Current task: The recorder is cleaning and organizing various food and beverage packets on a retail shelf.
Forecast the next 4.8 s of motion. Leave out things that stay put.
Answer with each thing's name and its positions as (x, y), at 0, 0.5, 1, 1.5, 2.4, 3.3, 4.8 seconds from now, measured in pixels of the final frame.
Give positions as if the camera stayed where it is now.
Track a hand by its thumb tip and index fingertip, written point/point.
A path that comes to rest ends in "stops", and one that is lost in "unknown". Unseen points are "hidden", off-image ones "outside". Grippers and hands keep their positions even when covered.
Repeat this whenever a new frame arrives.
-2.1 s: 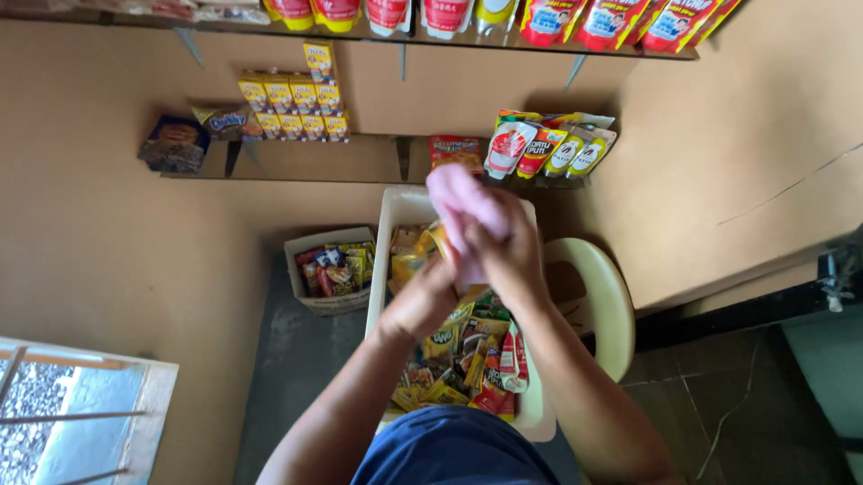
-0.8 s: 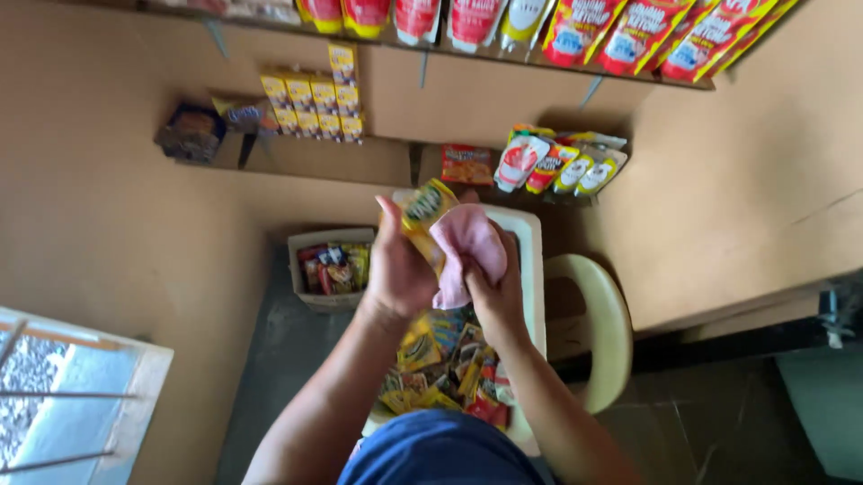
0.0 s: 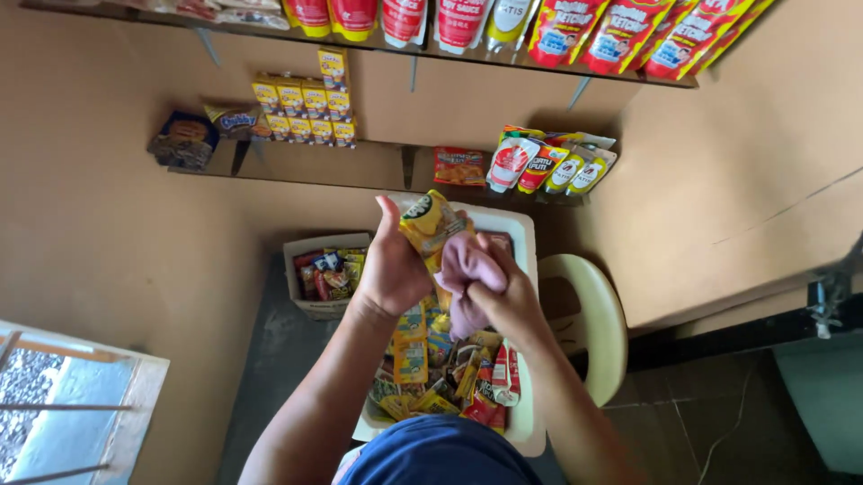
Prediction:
pink cloth: (468, 273) (454, 262) (477, 263) (480, 315) (483, 328) (468, 335) (468, 335)
strip of yellow Tang sachets: (430, 232) (430, 229) (432, 276) (446, 273) (433, 291) (445, 316) (451, 277)
left hand: (375, 197)/(456, 204) (410, 226)/(466, 231) (443, 257)/(488, 257) (446, 246)/(466, 225) (446, 294)/(445, 282) (418, 278)/(450, 291) (444, 297)/(425, 274)
right hand: (472, 287)/(473, 240) (456, 281)/(469, 228) (479, 276)/(479, 239) (475, 319)/(478, 291) (483, 332)/(485, 320) (459, 310)/(456, 299) (470, 284)/(478, 271)

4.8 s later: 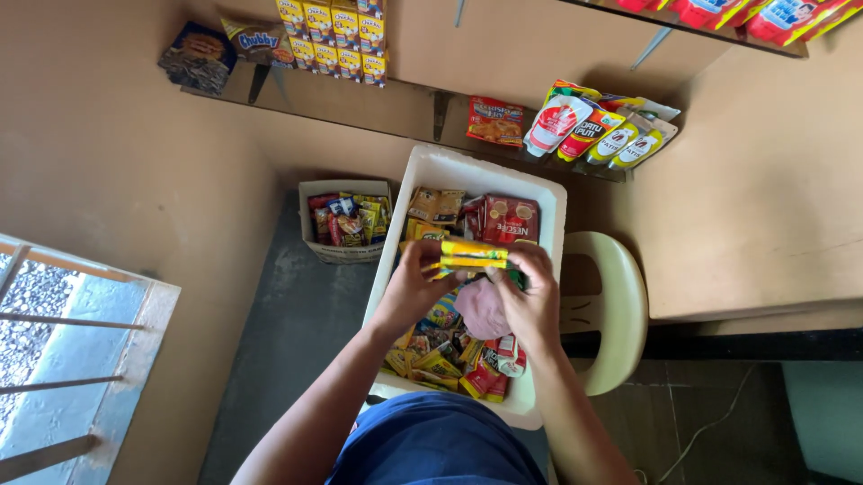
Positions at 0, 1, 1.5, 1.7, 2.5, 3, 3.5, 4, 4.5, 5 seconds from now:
strip of yellow Tang sachets: (472, 256) (472, 272) (469, 265) (475, 258) (493, 238) (505, 236) (478, 265) (488, 259) (507, 227) (476, 260)
left hand: (462, 276)/(443, 248) (422, 257)/(464, 273) (465, 264)/(468, 232) (467, 274)/(441, 232) (482, 285)/(457, 224) (444, 261)/(447, 243) (441, 247)/(458, 242) (415, 265)/(429, 223) (450, 282)/(448, 281) (448, 250)/(452, 234)
right hand: (492, 267)/(503, 254) (495, 261)/(492, 259) (485, 274)/(486, 272) (494, 274)/(500, 249) (510, 236)/(504, 225) (529, 234)/(518, 229) (496, 262)/(493, 249) (509, 249)/(502, 231) (532, 226)/(523, 206) (494, 253)/(494, 234)

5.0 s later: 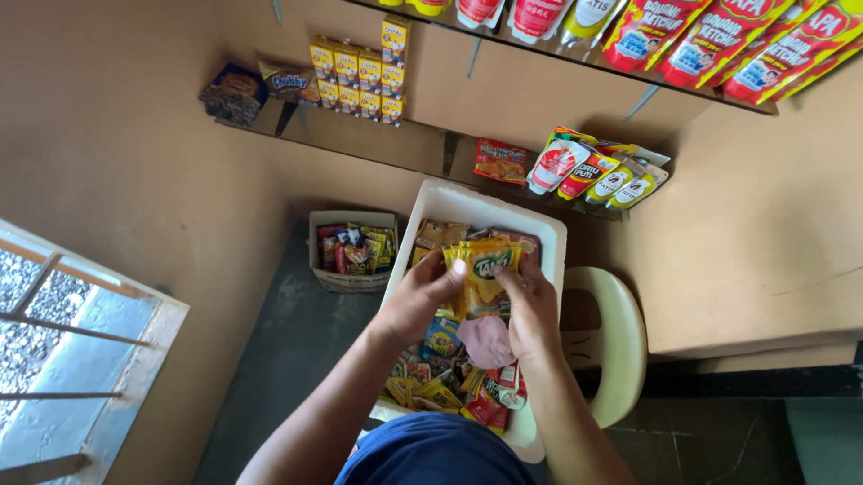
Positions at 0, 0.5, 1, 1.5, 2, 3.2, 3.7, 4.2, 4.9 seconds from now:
strip of yellow Tang sachets: (483, 275) (476, 257) (467, 267) (449, 258) (468, 256) (386, 249) (403, 232) (434, 221) outside
left hand: (458, 263)/(461, 250) (473, 253)/(461, 224) (469, 254)/(461, 248) (446, 244)/(448, 243) (462, 264)/(435, 221) (391, 280)/(387, 215) (403, 256)/(406, 210) (427, 249)/(428, 200) outside
right hand: (500, 270)/(501, 253) (488, 272)/(500, 232) (483, 261)/(491, 228) (508, 263)/(469, 263) (470, 281)/(492, 230) (378, 266)/(388, 211) (414, 255)/(463, 178) (452, 252)/(459, 213) outside

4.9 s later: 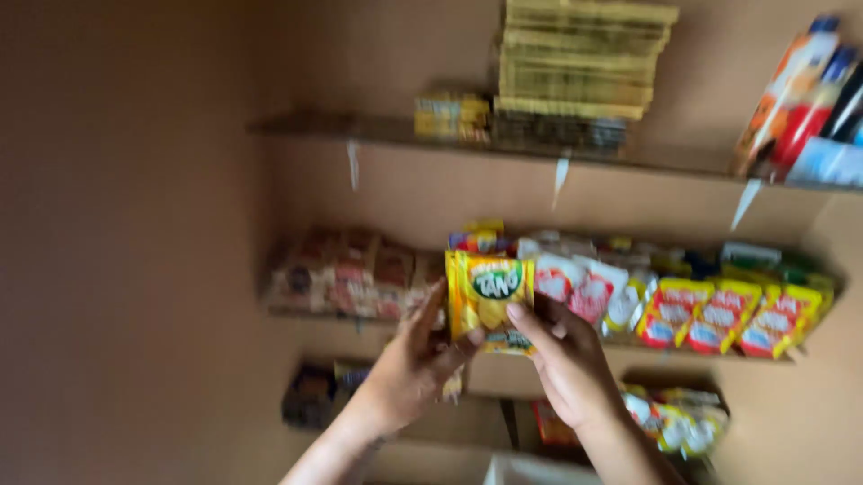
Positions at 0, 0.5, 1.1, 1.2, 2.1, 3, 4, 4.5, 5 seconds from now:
strip of yellow Tang sachets: (491, 300) (408, 74) (414, 123) (414, 126) (431, 99) (430, 110) hidden hidden hidden
left hand: (476, 337)/(448, 284) (391, 74)/(351, 52) (398, 93)/(391, 112) (399, 99)/(394, 107) (420, 121)/(422, 68) (410, 124)/(418, 91) (429, 265)/(428, 257) outside outside
right hand: (521, 310)/(511, 294) (419, 58)/(425, 79) (411, 97)/(437, 103) (413, 95)/(439, 100) (466, 127)/(459, 82) (468, 135)/(459, 91) unknown

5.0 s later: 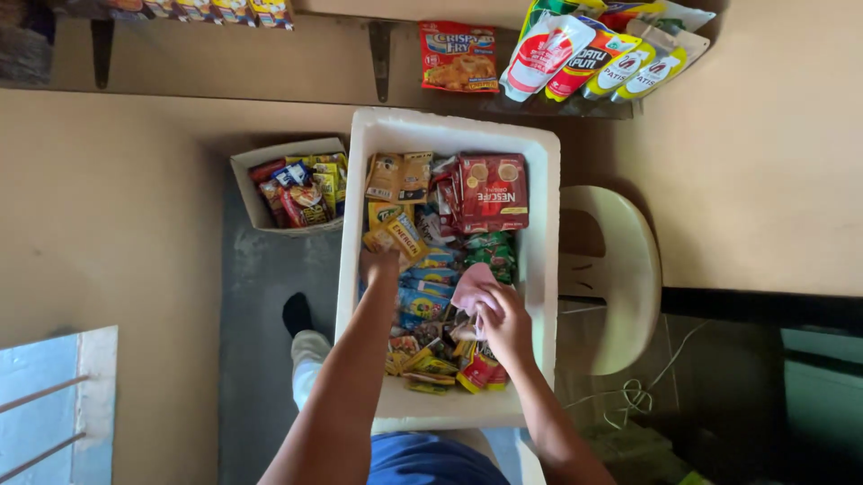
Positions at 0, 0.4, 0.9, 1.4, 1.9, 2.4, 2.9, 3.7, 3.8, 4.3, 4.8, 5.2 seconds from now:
pink cloth: (473, 290) (416, 305) (450, 366) (495, 349) (493, 385) (481, 417) (473, 371) outside outside (455, 374) (465, 313) (371, 444)
strip of yellow Energen sachets: (398, 240) (400, 262) (407, 317) (415, 327) (435, 367) (418, 355) (447, 375) (438, 318) (440, 325) (423, 395) (421, 387) (360, 299)
left hand: (400, 239)/(372, 235) (419, 283)/(421, 269) (403, 322)/(380, 284) (416, 336)/(390, 318) (413, 355)/(417, 318) (394, 334)/(402, 302) (406, 329)/(387, 314) (348, 310)/(398, 293) (339, 312)/(411, 306) (357, 333)/(450, 318) (363, 323)/(449, 302) (255, 267)/(380, 230)
right hand: (479, 302)/(480, 283) (438, 301)/(438, 281) (439, 324)/(441, 284) (487, 312)/(482, 289) (469, 321)/(481, 287) (454, 363)/(465, 313) (459, 337)/(476, 303) outside/(337, 479) outside/(338, 472) (423, 357)/(419, 326) (453, 317)/(472, 269) (370, 447)/(372, 395)

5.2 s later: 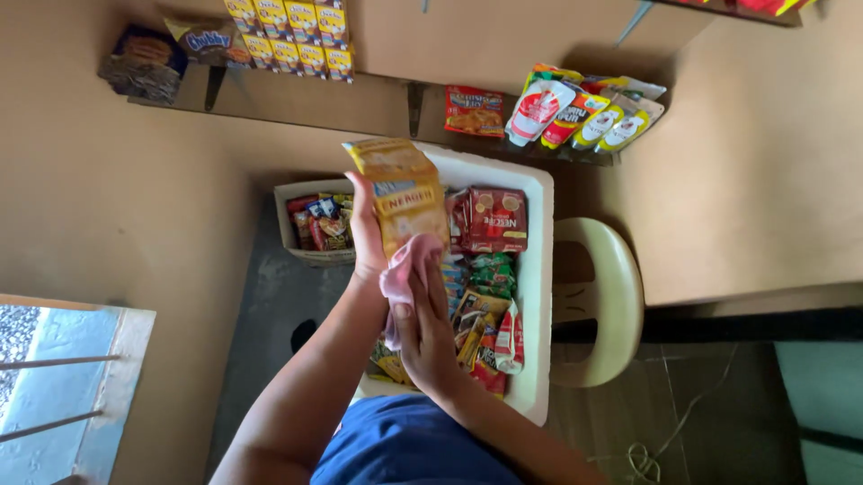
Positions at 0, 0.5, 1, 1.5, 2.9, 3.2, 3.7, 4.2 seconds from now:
pink cloth: (409, 273) (438, 250) (485, 256) (458, 321) stops
strip of yellow Energen sachets: (406, 209) (446, 202) (440, 289) (413, 301) (446, 254) (435, 264) (440, 263) (414, 246)
left hand: (351, 174)/(424, 167) (399, 219)/(453, 216) (442, 279)/(453, 272) (433, 292)/(438, 281) (391, 248)/(431, 268) (411, 256)/(410, 235) (409, 250)/(408, 232) (404, 251)/(400, 231)
right hand: (402, 300)/(408, 263) (438, 248)/(441, 212) (482, 215)/(487, 197) (437, 293)/(437, 255) (469, 239)/(475, 229) (453, 257)/(471, 244) (443, 265)/(447, 227) (454, 248)/(462, 237)

